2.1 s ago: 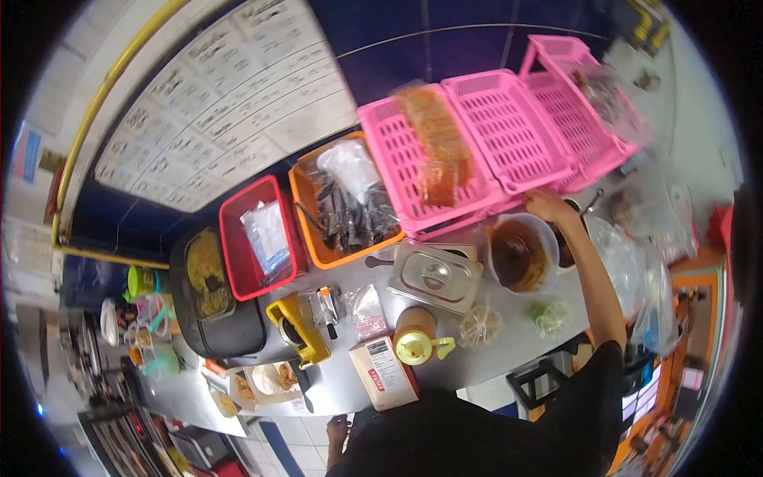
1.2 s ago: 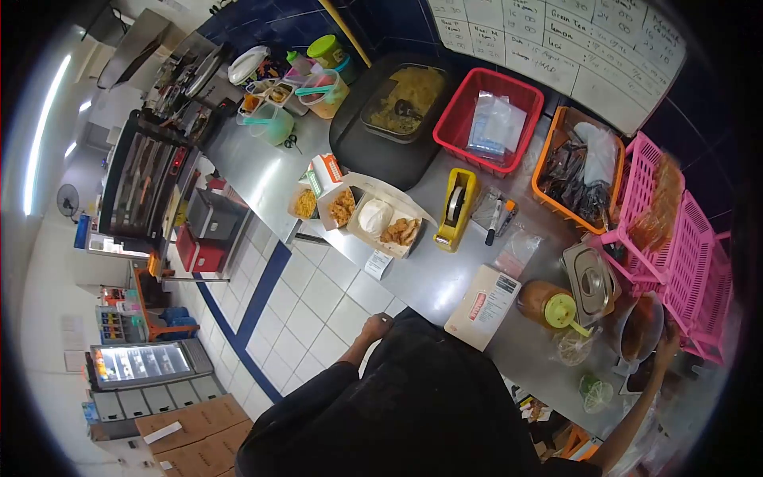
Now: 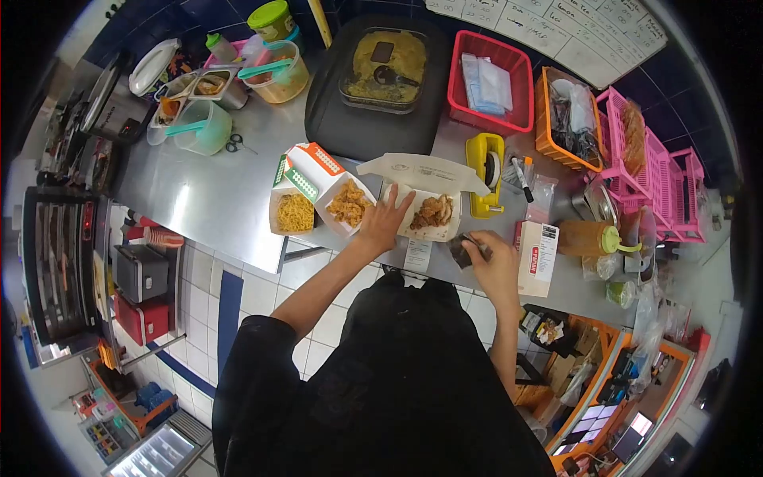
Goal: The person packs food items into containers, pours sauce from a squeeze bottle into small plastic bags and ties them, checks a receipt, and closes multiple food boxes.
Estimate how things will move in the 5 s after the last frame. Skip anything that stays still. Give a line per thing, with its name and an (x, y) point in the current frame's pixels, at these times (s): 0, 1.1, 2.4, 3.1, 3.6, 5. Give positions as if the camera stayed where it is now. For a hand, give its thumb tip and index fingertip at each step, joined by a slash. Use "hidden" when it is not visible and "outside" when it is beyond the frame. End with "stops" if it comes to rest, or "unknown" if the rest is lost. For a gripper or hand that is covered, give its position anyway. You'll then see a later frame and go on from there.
dark sauce packet: (463, 250) (421, 182) (411, 182) stops
left hand: (392, 233)/(410, 193) (385, 222)/(385, 210) (401, 184)/(402, 175) (338, 230)/(336, 235) (350, 305)/(349, 311) (565, 184)/(569, 176)
right hand: (468, 243)/(472, 238) (467, 249)/(470, 241) (455, 262)/(455, 260) (447, 266)/(450, 256) (668, 199)/(665, 196) (592, 273)/(590, 277)

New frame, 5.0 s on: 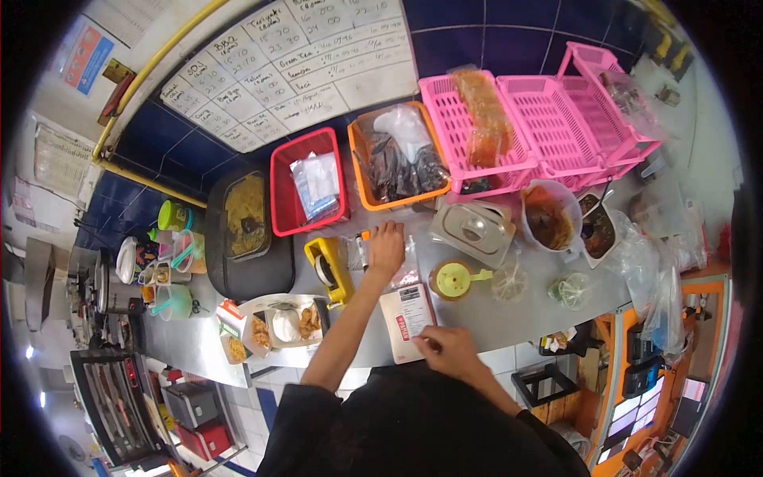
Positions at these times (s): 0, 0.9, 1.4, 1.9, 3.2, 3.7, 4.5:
pack of small clear zip bags: (404, 259) (401, 370) (375, 390) (376, 384) (406, 254) stops
small clear zip bag for sauce: hidden hidden hidden hidden (281, 382) (306, 370) (306, 412)
left hand: (402, 237)/(403, 227) (343, 367)/(341, 364) (319, 389)/(325, 382) (319, 389)/(322, 380) (268, 371)/(268, 374) (293, 368)/(290, 361) (301, 404)/(299, 406)
right hand: (418, 338)/(426, 340) (362, 394)/(356, 366) (333, 412)/(331, 395) (316, 400)/(323, 382) (286, 392)/(288, 388) (312, 371)/(317, 374) (305, 412)/(310, 413)

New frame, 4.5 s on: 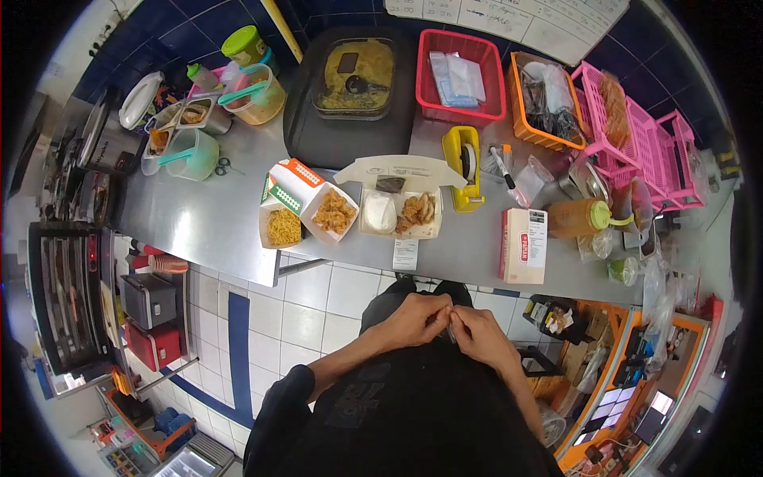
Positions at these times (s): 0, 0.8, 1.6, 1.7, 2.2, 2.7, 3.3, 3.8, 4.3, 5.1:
sauce squeeze bottle with yellow-green cap: (577, 219) (577, 219) (577, 219) (577, 219) (577, 219) (595, 227) (668, 210) (684, 207) (708, 206) (709, 204)
small clear zip bag for sauce: (452, 320) (514, 296) (582, 312) (589, 320) (599, 304) (625, 288) (662, 307) (666, 303) (674, 305) (675, 305)
left hand: (449, 308)/(440, 311) (502, 291)/(504, 285) (576, 316)/(572, 311) (588, 328)/(587, 321) (606, 318)/(616, 301) (604, 253)/(612, 214) (664, 227)/(695, 243) (679, 228)/(703, 252) (709, 226)/(716, 253) (708, 221)/(720, 258)
right hand: (451, 321)/(456, 321) (513, 307)/(522, 300) (581, 319)/(587, 314) (582, 320)/(592, 307) (577, 305)/(582, 294) (617, 289)/(618, 278) (652, 316)/(654, 298) (659, 307)/(659, 289) (677, 298)/(677, 278) (680, 295)/(677, 276)

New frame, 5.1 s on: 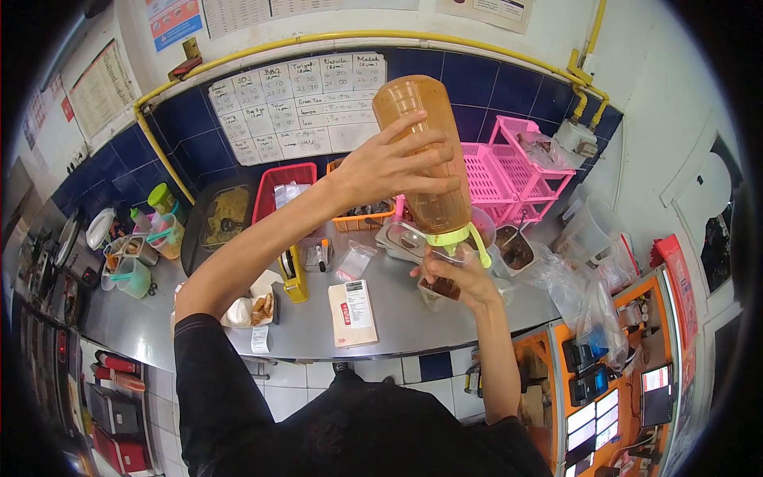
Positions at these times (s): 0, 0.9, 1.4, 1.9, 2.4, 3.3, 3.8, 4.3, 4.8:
sauce squeeze bottle with yellow-green cap: (426, 159) (400, 274) stops
small clear zip bag for sauce: (442, 278) (446, 310) (390, 298) (295, 304) (248, 325) (249, 295) (199, 309) (204, 317) (207, 318)
left hand: (410, 173)/(454, 184) (413, 293)/(393, 259) (394, 310)/(396, 298) (271, 289)/(275, 291) (223, 313)/(229, 315) (230, 298)/(230, 295) (184, 302)/(184, 301) (192, 317)/(191, 312) (230, 342)/(232, 337)
right hand: (427, 264)/(426, 250) (433, 308)/(445, 283) (383, 298)/(390, 273) (281, 291)/(284, 291) (232, 312)/(232, 315) (243, 299)/(242, 294) (207, 317)/(207, 312) (216, 345)/(218, 342) (296, 267)/(298, 262)

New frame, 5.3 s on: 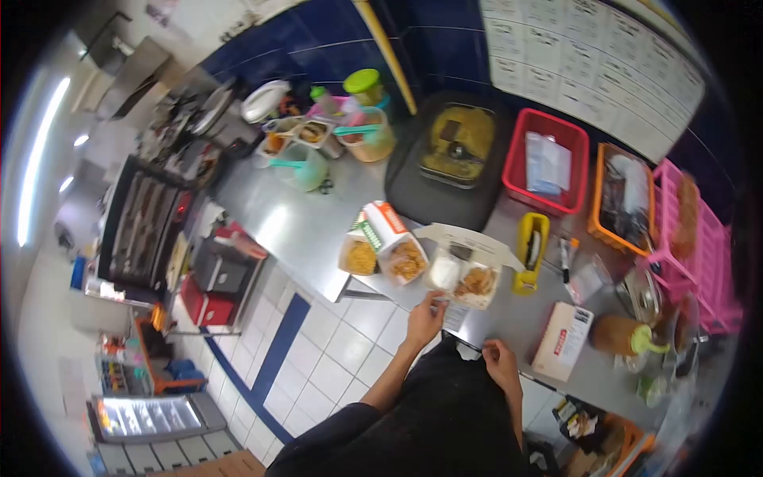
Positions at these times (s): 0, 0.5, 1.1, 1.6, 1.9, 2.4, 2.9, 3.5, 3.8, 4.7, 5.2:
pen: hidden hidden (424, 240) (435, 242) (408, 195) (434, 331) (440, 334) (441, 336) (435, 336) stops
left hand: (438, 300)/(435, 295) (356, 230)/(352, 226) (415, 232)/(417, 232) (418, 239)/(426, 237) (405, 203)/(402, 197) (443, 324)/(444, 319) (450, 325)/(451, 322) (448, 327)/(450, 323) (444, 327)/(445, 325) stops
right hand: (488, 346)/(491, 341) (493, 311)/(496, 309) (475, 281)/(474, 291) (479, 323)/(476, 329) (462, 325)/(470, 319) (457, 328)/(463, 310) stops

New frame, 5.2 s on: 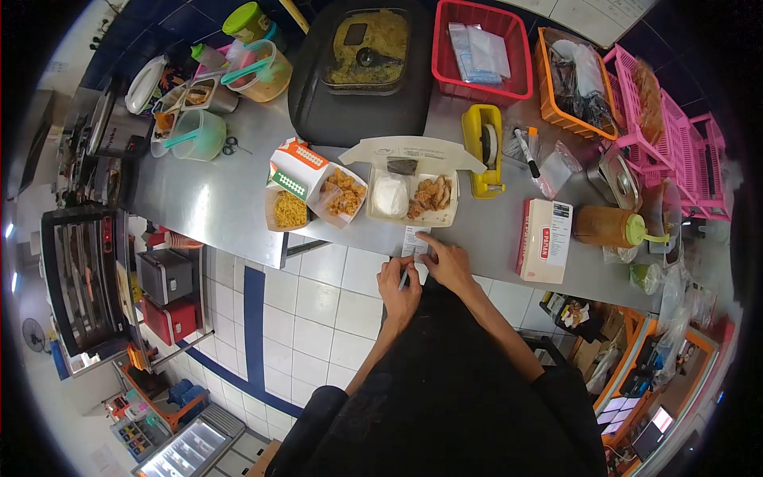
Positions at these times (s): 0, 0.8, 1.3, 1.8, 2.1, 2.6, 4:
left hand: (411, 266)/(411, 261) (403, 264)/(403, 260) (407, 267)/(407, 263) (415, 268)/(416, 263) (410, 267)/(411, 263) (412, 273)/(413, 269) (370, 187)/(373, 168)
right hand: (424, 257)/(420, 235) (424, 258)/(421, 235) (424, 257)/(420, 235) (424, 257)/(415, 234) (424, 263)/(417, 236) (423, 261)/(416, 236) (432, 192)/(424, 178)

